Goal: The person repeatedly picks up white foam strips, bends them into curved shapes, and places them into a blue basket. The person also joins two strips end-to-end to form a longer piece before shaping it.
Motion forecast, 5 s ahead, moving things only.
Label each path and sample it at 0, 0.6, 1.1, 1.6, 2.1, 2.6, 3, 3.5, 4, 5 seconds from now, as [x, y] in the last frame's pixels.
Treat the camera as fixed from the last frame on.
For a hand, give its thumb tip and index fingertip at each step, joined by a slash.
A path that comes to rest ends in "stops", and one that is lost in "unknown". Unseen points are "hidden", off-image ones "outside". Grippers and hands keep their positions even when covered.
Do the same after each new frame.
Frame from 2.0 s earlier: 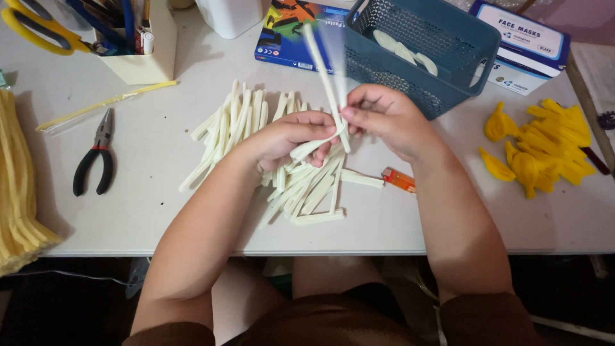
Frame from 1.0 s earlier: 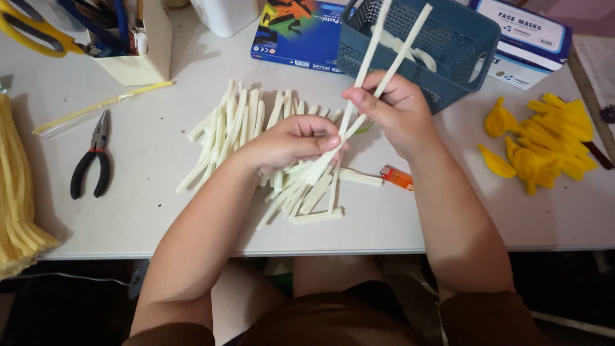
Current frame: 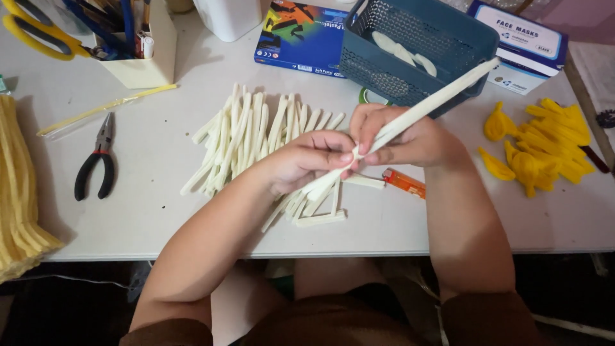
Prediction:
white pipe-cleaner petal bundle: [354, 156] [342, 132] [342, 129] [344, 121] [332, 103] [331, 111] [330, 116] [322, 111] [319, 105] [322, 104]
left hand: [355, 156]/[359, 158] [339, 132]/[340, 132] [335, 113]/[363, 141] [354, 127]/[355, 125] [328, 106]/[331, 88] [327, 111]/[329, 99] [331, 123]/[326, 116] [319, 114]/[324, 109] [321, 117]/[317, 111] [323, 115]/[322, 107]
right hand: [366, 163]/[362, 154] [345, 125]/[354, 121] [346, 118]/[356, 122] [340, 123]/[345, 124] [331, 118]/[332, 114] [330, 123]/[335, 120] [331, 129]/[335, 124] [337, 118]/[332, 117] [335, 111]/[333, 112] [341, 103]/[344, 102]

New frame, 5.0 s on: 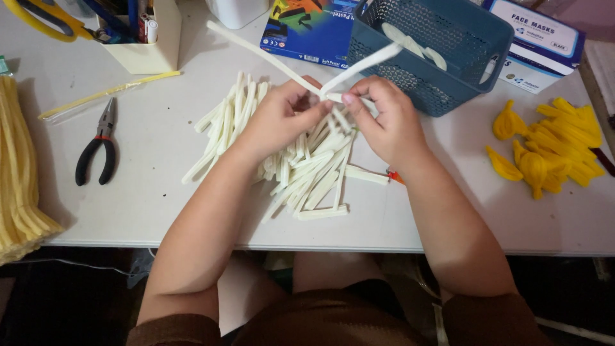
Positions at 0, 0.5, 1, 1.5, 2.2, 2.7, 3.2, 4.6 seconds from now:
white pipe-cleaner petal bundle: [329, 97] [332, 106] [331, 111] [309, 90] [314, 102] [318, 103] [317, 101] [310, 94]
left hand: [329, 109]/[328, 100] [333, 108]/[330, 103] [334, 117]/[324, 113] [299, 77]/[286, 94] [309, 90]/[304, 101] [318, 89]/[308, 97] [309, 83]/[300, 102] [296, 73]/[289, 102]
right hand: [348, 96]/[351, 96] [342, 105]/[342, 101] [345, 115]/[343, 106] [339, 109]/[340, 110] [324, 117]/[316, 128] [324, 122]/[321, 135] [325, 119]/[316, 135] [325, 121]/[319, 118]

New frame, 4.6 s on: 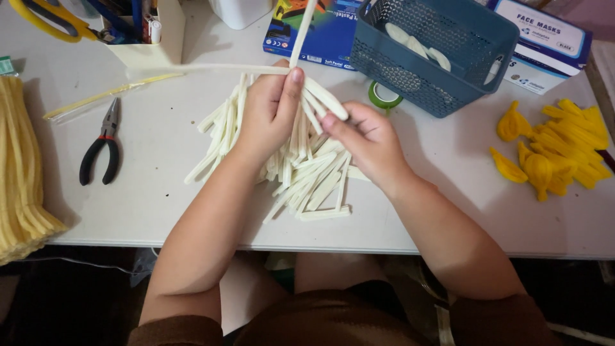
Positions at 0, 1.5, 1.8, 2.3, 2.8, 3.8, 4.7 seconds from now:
white pipe-cleaner petal bundle: [312, 93] [310, 107] [312, 109] [333, 139] [321, 113] [349, 131] [341, 121]
left hand: [297, 72]/[290, 101] [298, 76]/[304, 100] [304, 78]/[313, 98] [334, 115]/[349, 128] [312, 87]/[315, 110] [342, 106]/[359, 118] [343, 105]/[346, 101]
right hand: [326, 120]/[320, 118] [320, 131]/[311, 156] [322, 131]/[317, 158] [335, 113]/[324, 93] [430, 63]/[435, 38] [351, 100]/[351, 98] [355, 101]/[356, 85]

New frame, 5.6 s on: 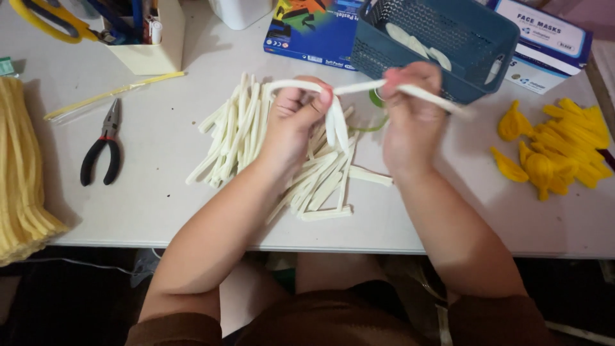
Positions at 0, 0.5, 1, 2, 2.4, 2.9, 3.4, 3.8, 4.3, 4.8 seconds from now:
white pipe-cleaner petal bundle: [334, 113] [319, 103] [329, 115] [327, 112] [322, 113] [318, 129] [319, 131] [314, 120] [325, 106] [332, 103]
left hand: [329, 95]/[327, 91] [314, 81]/[301, 94] [334, 95]/[324, 92] [330, 91]/[324, 85] [311, 80]/[309, 94] [320, 94]/[312, 121] [325, 97]/[312, 120] [309, 80]/[308, 115] [297, 91]/[283, 106] [313, 82]/[313, 69]
right hand: [382, 85]/[392, 88] [509, 40]/[489, 44] [341, 110]/[343, 107] [321, 135]/[313, 140] [326, 128]/[316, 150] [326, 152]/[300, 161] [318, 151]/[295, 162] [318, 146]/[302, 163] [326, 135]/[322, 158] [333, 131]/[326, 153]

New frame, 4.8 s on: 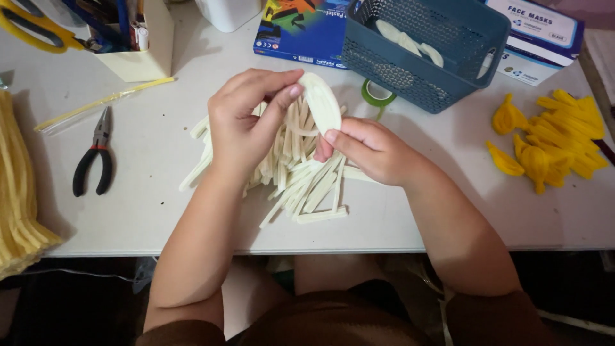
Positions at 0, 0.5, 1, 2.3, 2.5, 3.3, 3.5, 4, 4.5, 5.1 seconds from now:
white pipe-cleaner petal bundle: [321, 106] [325, 123] [331, 121] [326, 102] [322, 101] [316, 111] [315, 108] [314, 110] [316, 109] [307, 127]
left hand: [301, 85]/[299, 72] [298, 111]/[306, 101] [303, 111]/[310, 108] [319, 106]/[315, 94] [315, 102]/[312, 98] [306, 97]/[311, 102] [306, 100]/[305, 96] [307, 114]/[309, 107] [302, 92]/[310, 95] [288, 91]/[308, 119]
right hand: [323, 133]/[317, 156] [339, 152]/[347, 178] [350, 143]/[360, 169] [324, 126]/[316, 145] [327, 129]/[322, 147] [320, 134]/[319, 158] [325, 134]/[323, 153] [321, 138]/[322, 153] [324, 136]/[321, 155] [312, 153]/[308, 181]

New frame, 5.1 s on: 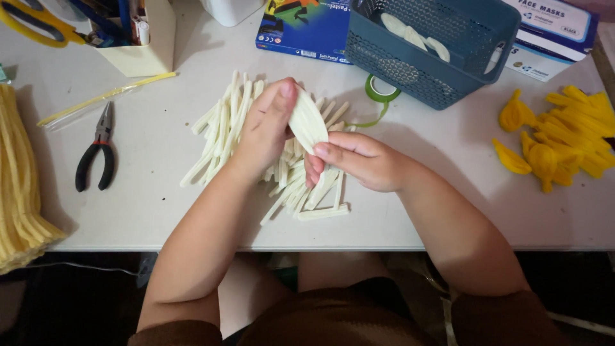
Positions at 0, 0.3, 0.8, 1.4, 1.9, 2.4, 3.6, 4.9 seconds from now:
white pipe-cleaner petal bundle: [307, 121] [314, 103] [317, 108] [314, 107] [314, 107] [309, 115] [315, 106] [315, 107]
left hand: [289, 84]/[309, 114] [288, 82]/[302, 91] [307, 104]/[312, 105] [311, 100]/[317, 104] [311, 97]/[313, 95] [311, 91]/[306, 121] [307, 97]/[298, 71] [304, 93]/[296, 75]
right hand: [313, 148]/[309, 176] [319, 133]/[315, 158] [318, 136]/[316, 163] [323, 127]/[319, 155] [323, 127]/[317, 155] [320, 138]/[317, 164] [322, 130]/[318, 158] [323, 131]/[319, 159]

